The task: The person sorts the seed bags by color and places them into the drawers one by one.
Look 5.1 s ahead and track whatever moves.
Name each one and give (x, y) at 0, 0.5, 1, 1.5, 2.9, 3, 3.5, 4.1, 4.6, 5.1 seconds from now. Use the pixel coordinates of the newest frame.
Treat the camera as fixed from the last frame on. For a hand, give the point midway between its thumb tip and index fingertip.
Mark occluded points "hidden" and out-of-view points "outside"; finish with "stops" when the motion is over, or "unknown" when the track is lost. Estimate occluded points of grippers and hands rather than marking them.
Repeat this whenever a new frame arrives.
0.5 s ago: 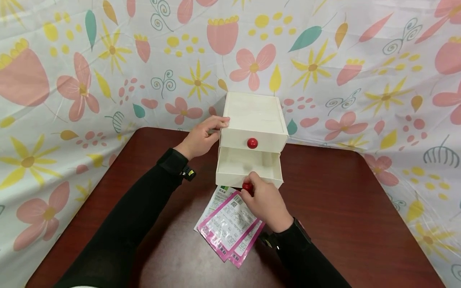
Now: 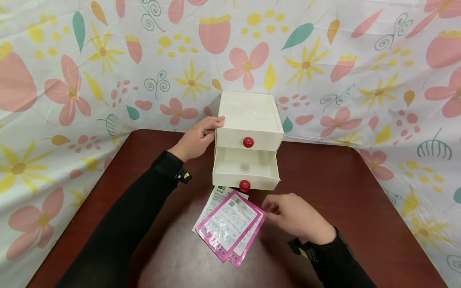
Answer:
left hand: (227, 129) (219, 133) (195, 176) (209, 223) (219, 241) (219, 241) (222, 245) (224, 244) (224, 245) (222, 247)
right hand: (269, 214) (286, 223) (288, 223) (280, 219) (262, 222) (262, 222) (260, 222) (259, 222) (257, 219) (253, 223)

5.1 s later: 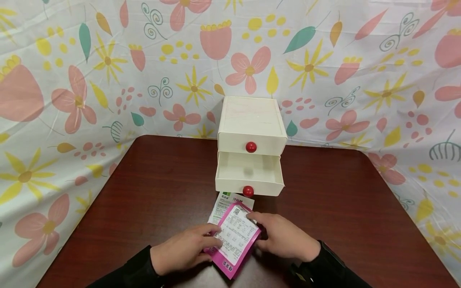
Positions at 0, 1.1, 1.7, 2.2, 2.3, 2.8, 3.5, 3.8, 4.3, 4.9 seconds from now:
pink seed bag: (234, 239) (235, 246) (245, 254) (244, 249) (244, 247) (240, 247) (239, 241) (239, 234) (244, 226) (254, 223)
left hand: (224, 254) (220, 257) (221, 250) (222, 248) (222, 244) (220, 234) (217, 224) (216, 220) (215, 216) (214, 216)
right hand: (256, 229) (270, 243) (270, 239) (270, 232) (270, 231) (270, 232) (275, 231) (280, 226) (287, 219) (296, 221)

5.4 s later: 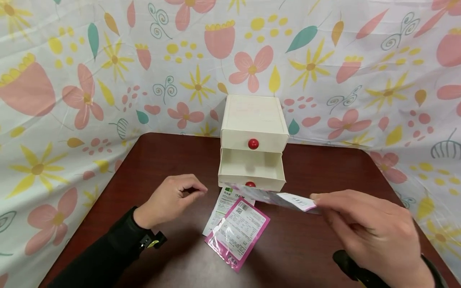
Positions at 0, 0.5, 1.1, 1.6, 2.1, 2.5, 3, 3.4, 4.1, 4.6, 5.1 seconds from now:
pink seed bag: (274, 198) (276, 185) (268, 185) (260, 186) (258, 179) (258, 173) (257, 168) (257, 164) stops
left hand: (212, 195) (202, 178) (198, 173) (196, 174) (195, 177) stops
right hand: (325, 205) (327, 200) (304, 205) (285, 203) (271, 197) (270, 189) (271, 185) (269, 181) (267, 176) (271, 178) (300, 174)

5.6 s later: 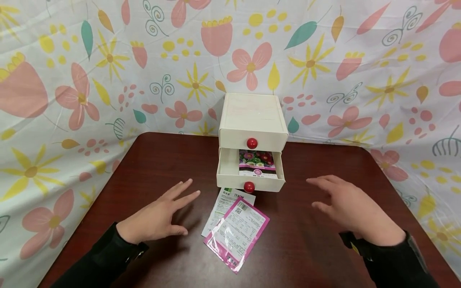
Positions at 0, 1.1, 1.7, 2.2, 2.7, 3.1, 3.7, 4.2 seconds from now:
pink seed bag: (237, 233) (237, 233) (238, 233) (237, 233) (234, 236) (234, 236) (231, 238) (233, 242)
left hand: (200, 213) (211, 233) (216, 242) (216, 243) (216, 242) (219, 242) stops
right hand: (317, 194) (280, 223) (271, 224) (268, 227) (262, 231) (260, 232) (255, 234) (258, 237)

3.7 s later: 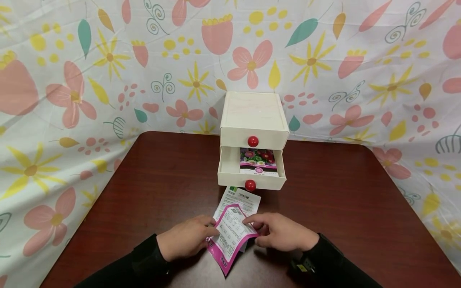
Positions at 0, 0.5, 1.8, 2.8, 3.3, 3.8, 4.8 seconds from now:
pink seed bag: (232, 236) (234, 240) (239, 243) (236, 243) (237, 239) (242, 230) (260, 223)
left hand: (221, 242) (222, 243) (223, 253) (231, 239) (233, 237) (232, 229) (229, 225)
right hand: (256, 233) (260, 236) (266, 234) (256, 239) (255, 236) (264, 224) (288, 213)

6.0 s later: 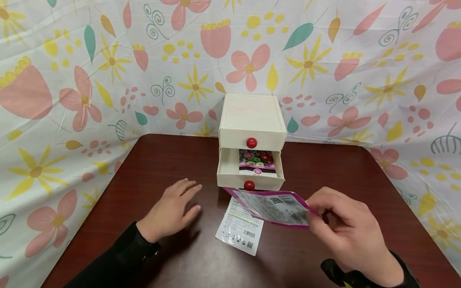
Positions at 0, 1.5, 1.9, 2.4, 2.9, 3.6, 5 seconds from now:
pink seed bag: (272, 207) (272, 198) (270, 193) (265, 188) (262, 181) (260, 174) (260, 166)
left hand: (207, 197) (195, 184) stops
right hand: (314, 211) (311, 215) (300, 212) (286, 206) (283, 198) (282, 189) (279, 185)

